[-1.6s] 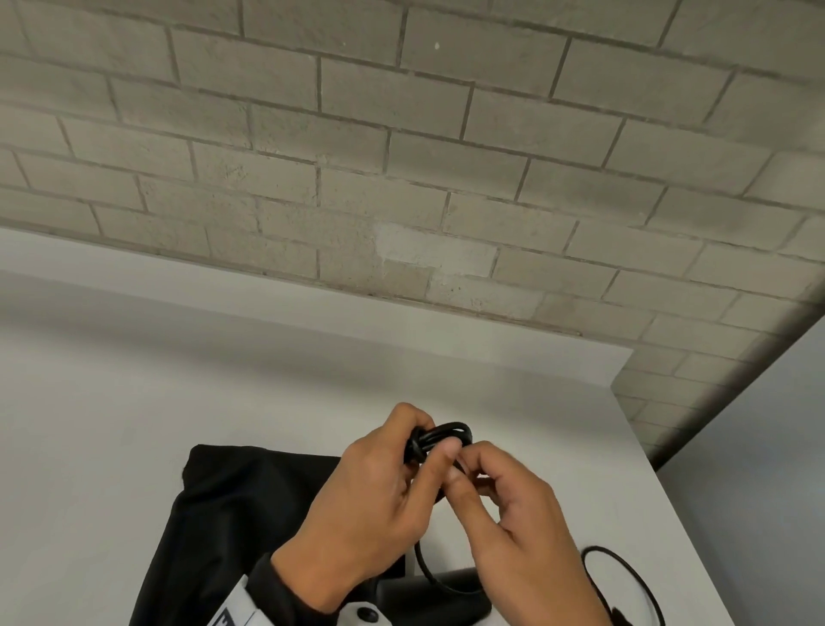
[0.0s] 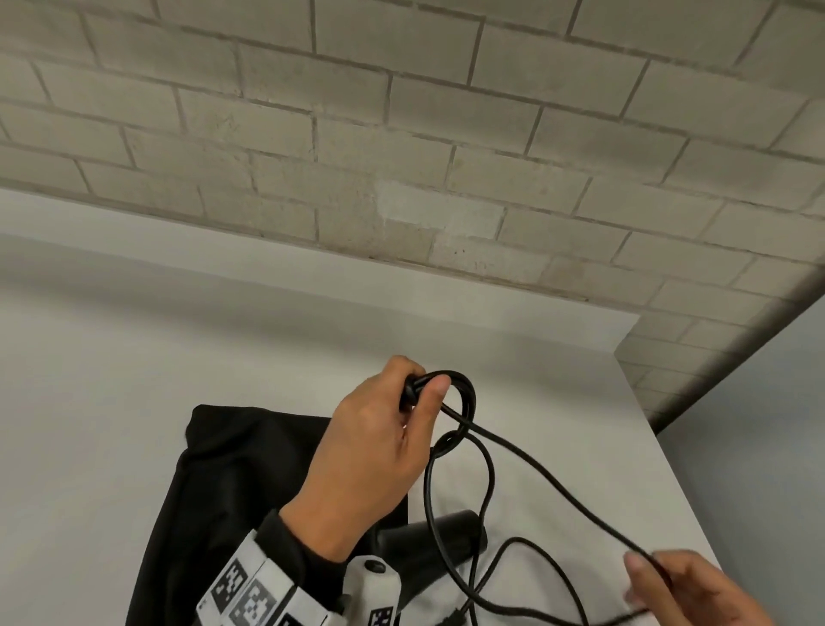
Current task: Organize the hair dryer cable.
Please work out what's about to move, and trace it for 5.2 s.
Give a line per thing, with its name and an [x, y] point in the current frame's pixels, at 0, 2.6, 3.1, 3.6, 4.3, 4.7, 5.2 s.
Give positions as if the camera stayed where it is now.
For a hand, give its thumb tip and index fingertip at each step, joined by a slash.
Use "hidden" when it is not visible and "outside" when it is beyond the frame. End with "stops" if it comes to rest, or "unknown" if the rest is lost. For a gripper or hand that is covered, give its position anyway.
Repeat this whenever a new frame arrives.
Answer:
black hair dryer power cord: [451, 410] [406, 356] [409, 360] [430, 374] [440, 409] [433, 409] [449, 432]
black hair dryer: [420, 550] [370, 464] [370, 469] [387, 490] [399, 536] stops
left hand: [444, 382]/[430, 397] [395, 327]/[390, 346] [401, 334]/[390, 355] [423, 344]/[410, 370] [443, 388]/[428, 393] [501, 450]/[437, 404] [457, 399]/[441, 408]
right hand: [606, 568]/[631, 575] [568, 569]/[552, 500] [406, 511]/[385, 508] [504, 534]/[504, 494] [470, 418]/[452, 405] [438, 386]/[423, 393] [432, 375]/[425, 384]

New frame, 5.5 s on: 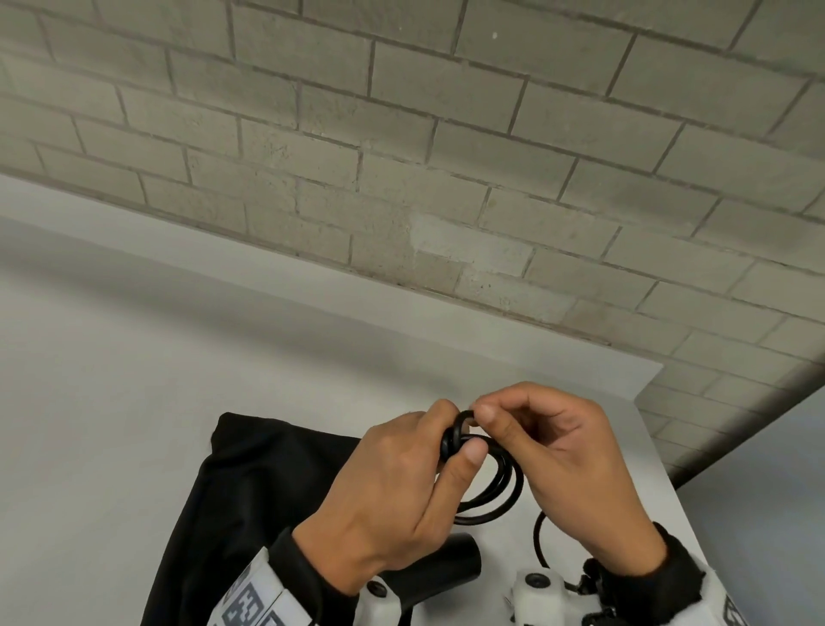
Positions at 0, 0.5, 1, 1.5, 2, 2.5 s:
black hair dryer power cord: [487, 465] [481, 444] [478, 435] [470, 436] [480, 452] [484, 452]
black hair dryer: [425, 570] [428, 570] [428, 566] [427, 570] [433, 564] [440, 557]
left hand: [488, 439]/[469, 454] [483, 447]/[466, 430] [468, 427]/[455, 414] [465, 422]/[458, 422] [474, 415]/[458, 417] [478, 417]/[461, 413]
right hand: [488, 409]/[472, 411] [474, 454]/[462, 458] [460, 475]/[486, 451] [455, 498]/[483, 515] [517, 522]/[486, 494] [505, 580]/[489, 542]

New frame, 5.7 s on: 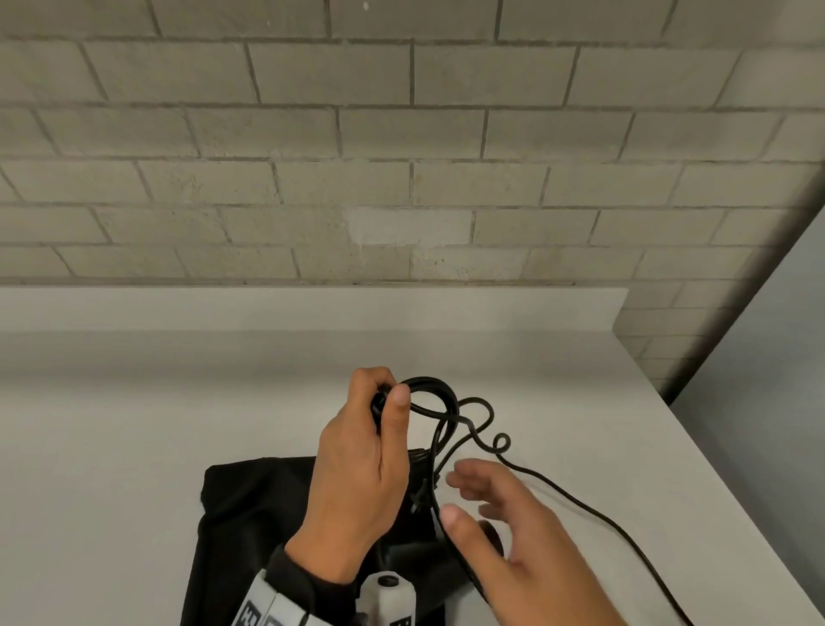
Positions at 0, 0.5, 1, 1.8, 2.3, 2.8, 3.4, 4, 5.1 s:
black hair dryer power cord: [431, 413] hidden hidden [416, 419] [429, 430] [440, 433] [444, 428] [426, 422] [444, 439]
black hair dryer: [436, 563] hidden hidden [424, 538] hidden hidden hidden [432, 546] [438, 568]

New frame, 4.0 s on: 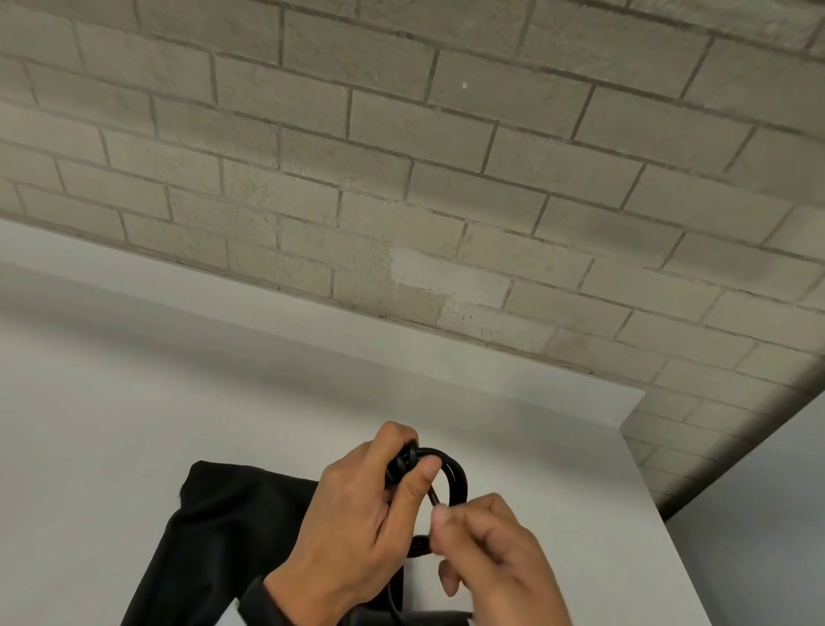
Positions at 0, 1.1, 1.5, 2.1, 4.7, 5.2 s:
black hair dryer power cord: [438, 483] [452, 506] hidden hidden [450, 489] hidden
black hair dryer: [420, 618] outside hidden hidden outside hidden
left hand: [439, 464]/[426, 465] [452, 470]/[445, 468] unknown
right hand: [411, 520]/[428, 566] outside/[496, 578] unknown

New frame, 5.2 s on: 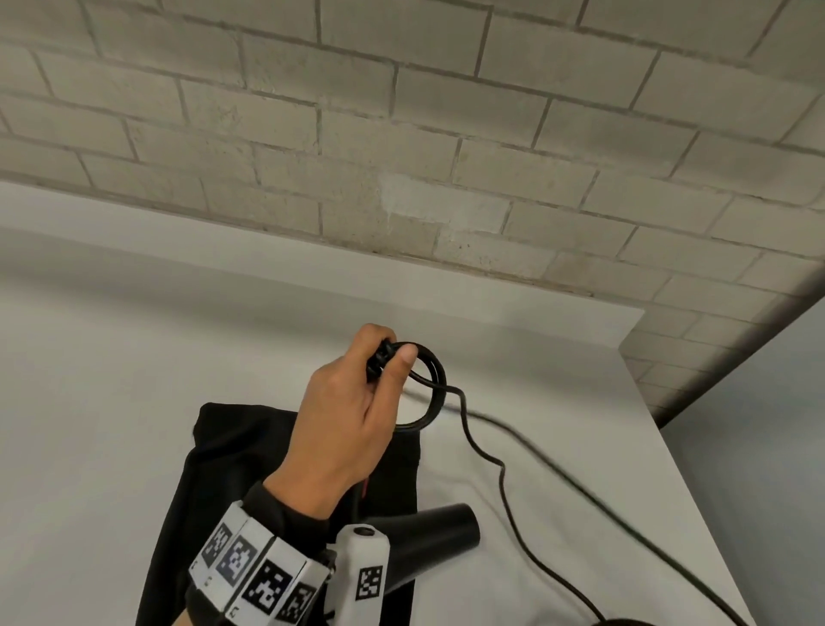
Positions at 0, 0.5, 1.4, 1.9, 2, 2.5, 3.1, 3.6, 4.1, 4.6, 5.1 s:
black hair dryer power cord: hidden hidden [452, 410] [453, 412] [456, 416] [474, 442] [475, 450] [474, 437] [477, 436] [462, 417] [457, 418]
black hair dryer: hidden hidden [421, 556] [419, 571] [424, 579] [429, 596] [435, 599] [432, 594] [437, 597] [427, 587] [432, 580]

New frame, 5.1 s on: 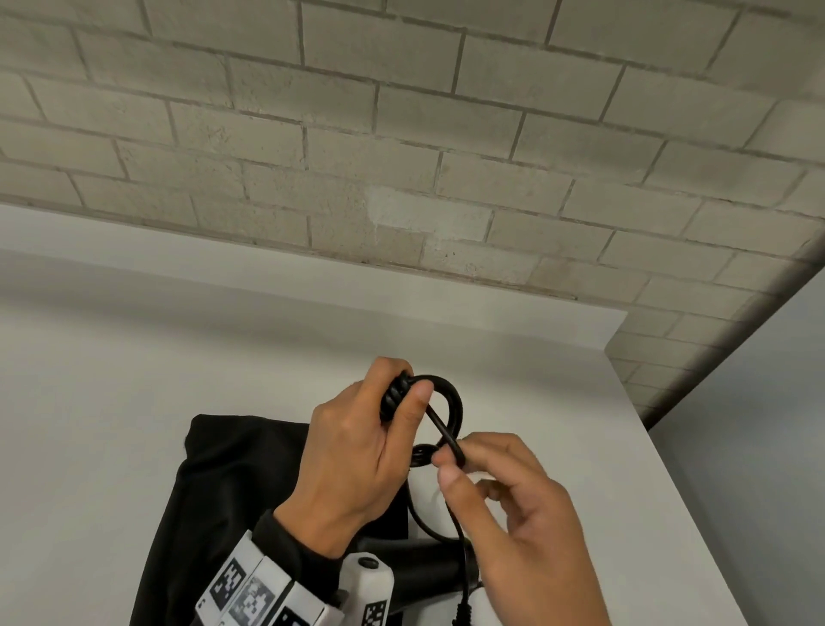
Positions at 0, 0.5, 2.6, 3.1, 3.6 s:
black hair dryer power cord: [436, 416] [454, 430] hidden [422, 396] hidden
black hair dryer: [412, 570] [418, 576] hidden [391, 559] hidden
left hand: [426, 384]/[419, 385] [447, 393]/[436, 397] unknown
right hand: [439, 478]/[426, 474] [525, 492]/[515, 547] unknown

